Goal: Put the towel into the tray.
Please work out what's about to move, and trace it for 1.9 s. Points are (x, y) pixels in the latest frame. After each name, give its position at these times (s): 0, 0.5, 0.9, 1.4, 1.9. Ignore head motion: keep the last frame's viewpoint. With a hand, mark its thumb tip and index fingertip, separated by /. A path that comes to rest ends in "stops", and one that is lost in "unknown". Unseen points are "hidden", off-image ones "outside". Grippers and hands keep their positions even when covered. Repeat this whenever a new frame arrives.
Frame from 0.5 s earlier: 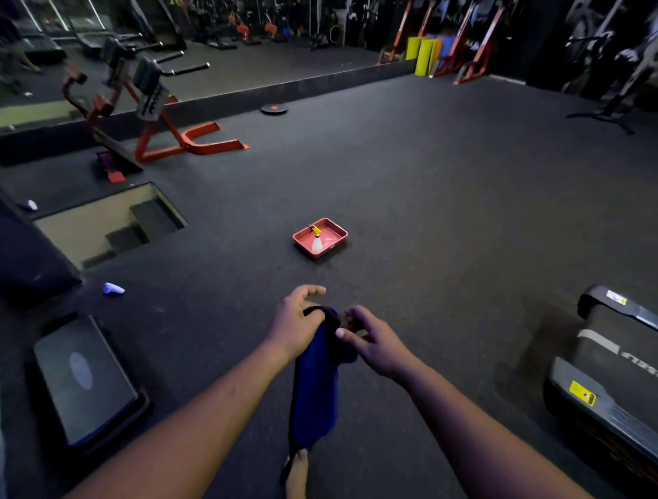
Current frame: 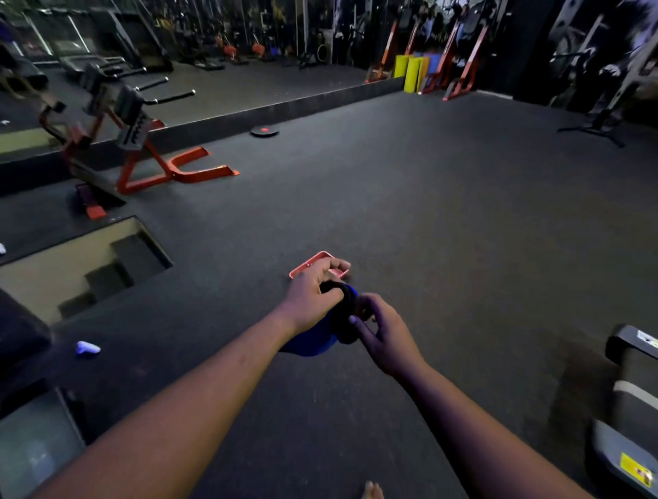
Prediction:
blue towel with black trim: (324, 327) (348, 228) (334, 197) (327, 121) (329, 171)
left hand: (336, 295)/(347, 273) (341, 192)/(348, 175) (320, 169)/(327, 156) (319, 118)/(318, 122) (327, 162)/(314, 164)
right hand: (350, 321)/(352, 309) (381, 209)/(378, 199) (365, 187)/(361, 187) (339, 93)/(348, 87) (340, 167)/(345, 161)

